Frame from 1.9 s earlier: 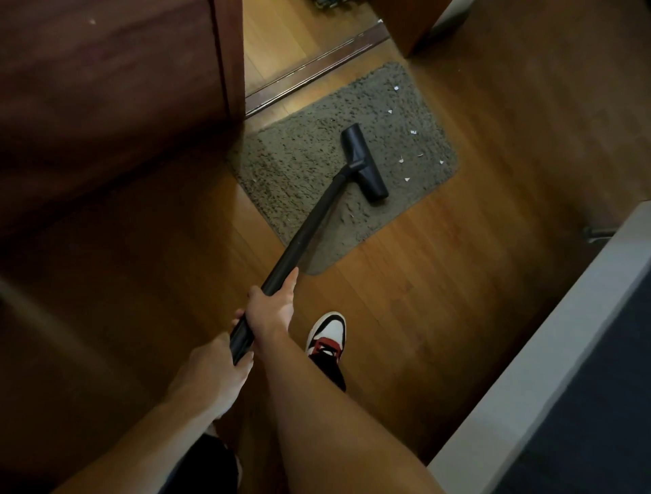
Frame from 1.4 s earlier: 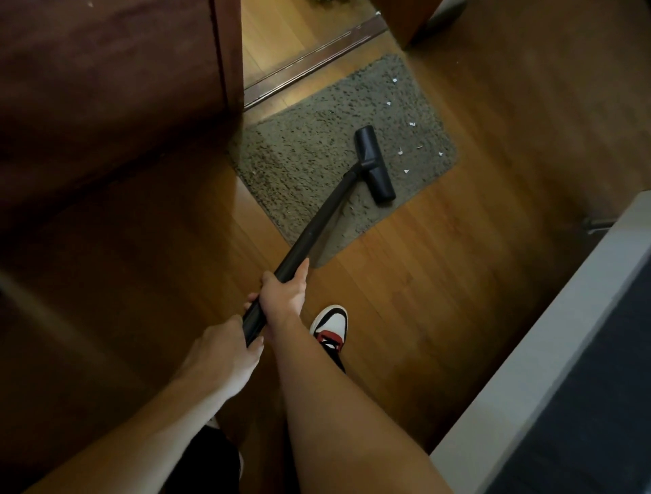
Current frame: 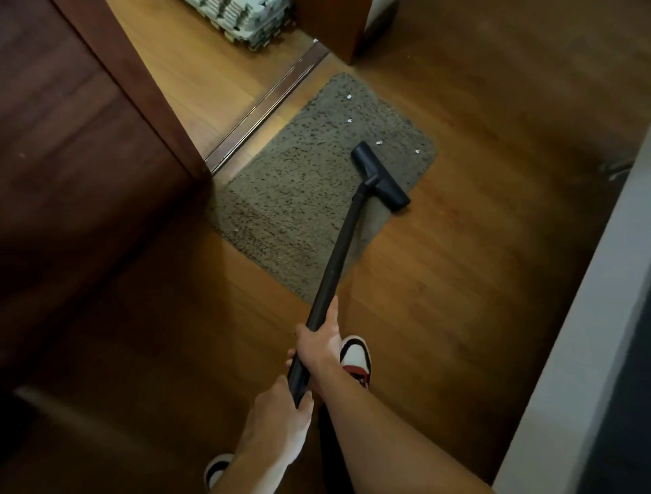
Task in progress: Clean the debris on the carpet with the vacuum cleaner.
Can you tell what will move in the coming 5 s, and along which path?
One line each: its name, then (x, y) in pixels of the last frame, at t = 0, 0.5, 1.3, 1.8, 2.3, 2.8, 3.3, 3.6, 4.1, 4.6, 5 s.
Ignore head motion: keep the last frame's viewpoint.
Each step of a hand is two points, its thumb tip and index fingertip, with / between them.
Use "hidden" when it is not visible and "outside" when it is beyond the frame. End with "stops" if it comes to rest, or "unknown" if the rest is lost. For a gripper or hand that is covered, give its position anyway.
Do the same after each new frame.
black vacuum wand with floor nozzle: (335, 267) (313, 309) (357, 229) (381, 200) (354, 248) (351, 269) (383, 220) (408, 191) (406, 199) (322, 243) (308, 228)
left hand: (311, 388)/(299, 392) (283, 449)/(271, 449) (345, 339)/(331, 338) (378, 308)/(366, 316) (339, 367)/(327, 370) (329, 386)/(307, 372) (367, 324)/(356, 330) (402, 286)/(392, 293) (397, 295)/(385, 302) (308, 368)/(299, 373) (303, 349)/(294, 354)
right hand: (299, 329)/(337, 294) (273, 382)/(316, 338) (328, 292)/(360, 258) (355, 261)/(384, 229) (320, 313)/(357, 278) (313, 335)/(330, 326) (353, 276)/(364, 267) (383, 244)/(390, 238) (379, 250)/(389, 244) (293, 314)/(320, 288) (286, 300)/(308, 275)

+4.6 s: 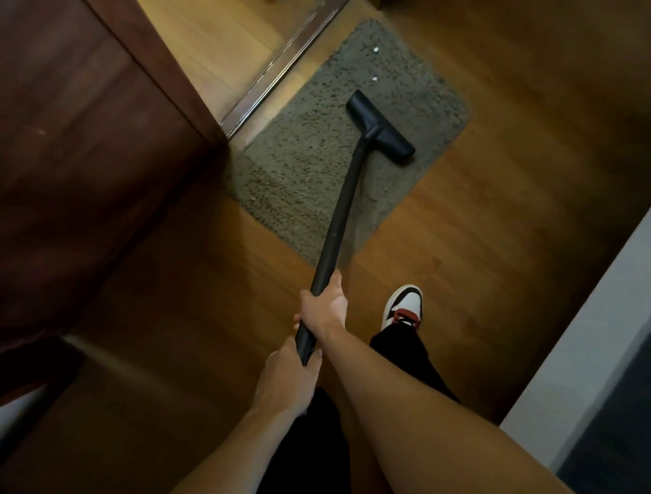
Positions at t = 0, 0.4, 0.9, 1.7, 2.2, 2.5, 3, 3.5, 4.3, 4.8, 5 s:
black vacuum wand with floor nozzle: (339, 224) (324, 208) (364, 153) (361, 183) (310, 235) (310, 224) (356, 147) (364, 130) (309, 221) (345, 155) (363, 129)
left hand: (320, 346)/(312, 348) (316, 328)/(308, 331) (369, 264)/(360, 270) (366, 297)/(360, 306) (313, 364)/(308, 369) (307, 342)/(303, 344) (362, 250)/(357, 257) (377, 228)/(372, 240) (308, 333)/(305, 332) (353, 257)/(351, 261) (373, 224)/(370, 232)
right hand: (307, 292)/(334, 267) (301, 278)/(324, 253) (347, 218)/(361, 201) (338, 253)/(353, 231) (293, 311)/(316, 279) (289, 294)/(314, 262) (338, 214)/(356, 189) (349, 196)/(367, 173) (288, 289)/(315, 258) (328, 221)/(345, 193) (348, 193)/(363, 170)

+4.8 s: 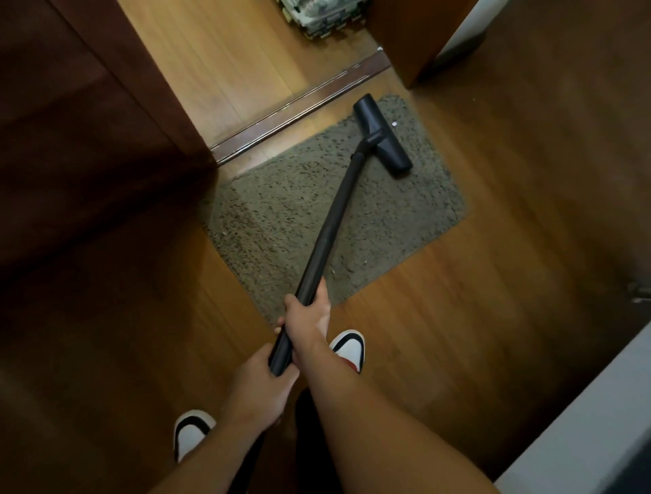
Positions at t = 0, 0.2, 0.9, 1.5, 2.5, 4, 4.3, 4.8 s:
black vacuum wand with floor nozzle: (328, 237) (354, 215) (343, 225) (220, 331) (362, 291) (335, 269) (362, 221) (383, 201)
left hand: (300, 358)/(297, 361) (334, 326)/(329, 333) (323, 339)/(315, 351) outside (332, 417)/(327, 425) (312, 397)/(308, 407) (348, 337)/(345, 349) (372, 313)/(366, 328)
right hand: (289, 300)/(317, 271) (319, 275)/(344, 251) (308, 284)/(334, 260) (177, 405)/(222, 364) (320, 349)/(344, 322) (299, 329)/(323, 301) (330, 279)/(354, 257) (349, 260)/(366, 241)

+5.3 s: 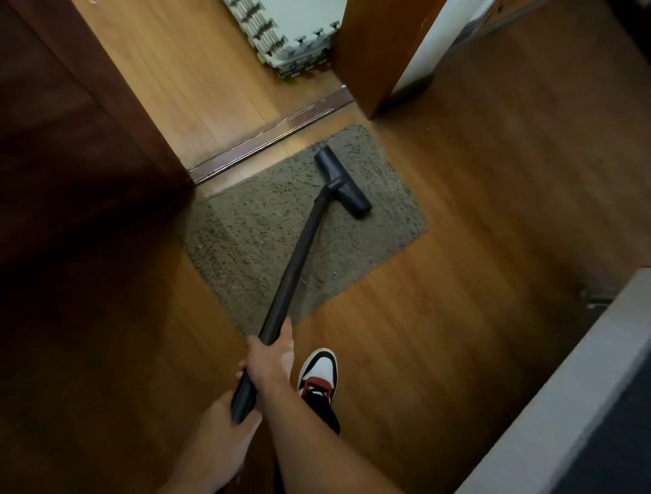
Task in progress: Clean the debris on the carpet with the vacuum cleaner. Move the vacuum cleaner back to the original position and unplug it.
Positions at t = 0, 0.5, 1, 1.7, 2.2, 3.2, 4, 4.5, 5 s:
black vacuum wand with floor nozzle: (291, 278) (307, 260) (334, 236) (215, 351) (59, 466) outside outside outside outside
left hand: (264, 400)/(261, 404) (286, 366)/(280, 382) (321, 329)/(316, 345) (144, 492)/(147, 490) outside outside outside outside outside
right hand: (252, 341)/(284, 313) (273, 315)/(298, 291) (305, 288)/(321, 273) (175, 407)/(208, 381) (41, 478)/(101, 401) outside outside unknown

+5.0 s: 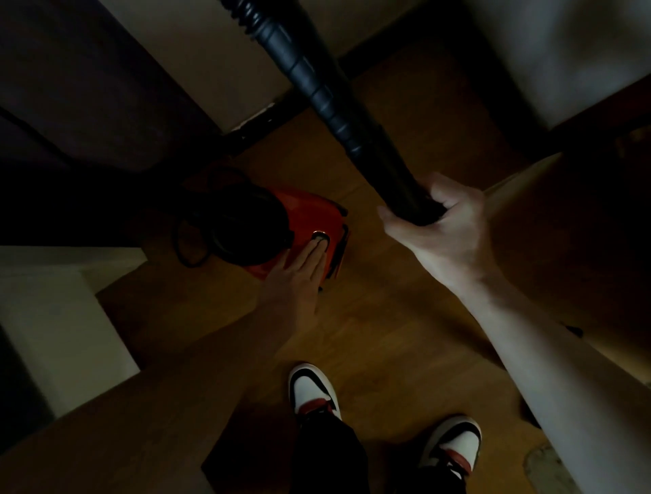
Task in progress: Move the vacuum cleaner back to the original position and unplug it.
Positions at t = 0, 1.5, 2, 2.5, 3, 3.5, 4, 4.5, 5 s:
black vacuum wand with floor nozzle: (427, 212) hidden hidden hidden outside outside outside (322, 25) (310, 54)
black power plug with cord: hidden hidden hidden hidden hidden outside (43, 295) hidden hidden

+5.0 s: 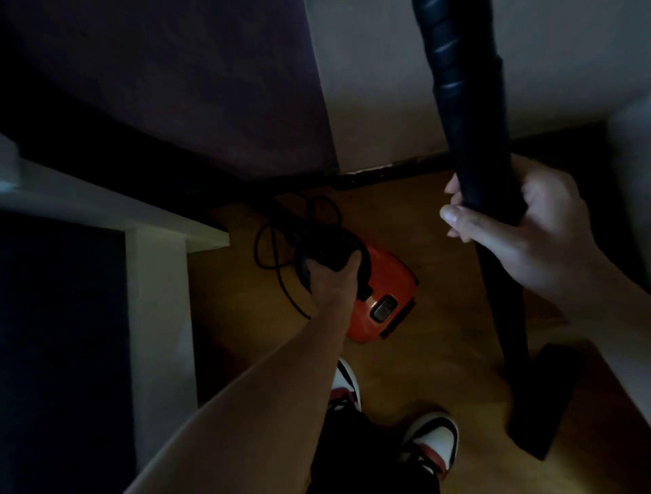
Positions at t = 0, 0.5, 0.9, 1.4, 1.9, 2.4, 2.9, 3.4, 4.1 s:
black vacuum wand with floor nozzle: (492, 214) (472, 220) (589, 265) hidden hidden hidden hidden hidden hidden
red canister vacuum cleaner: (356, 280) (355, 283) (332, 344) hidden hidden hidden hidden hidden hidden
left hand: (357, 253)/(311, 255) (340, 265)/(325, 257) (313, 299)/(304, 292) unknown
right hand: (446, 209)/(452, 198) (419, 216)/(432, 205) (486, 240)/(526, 280) unknown

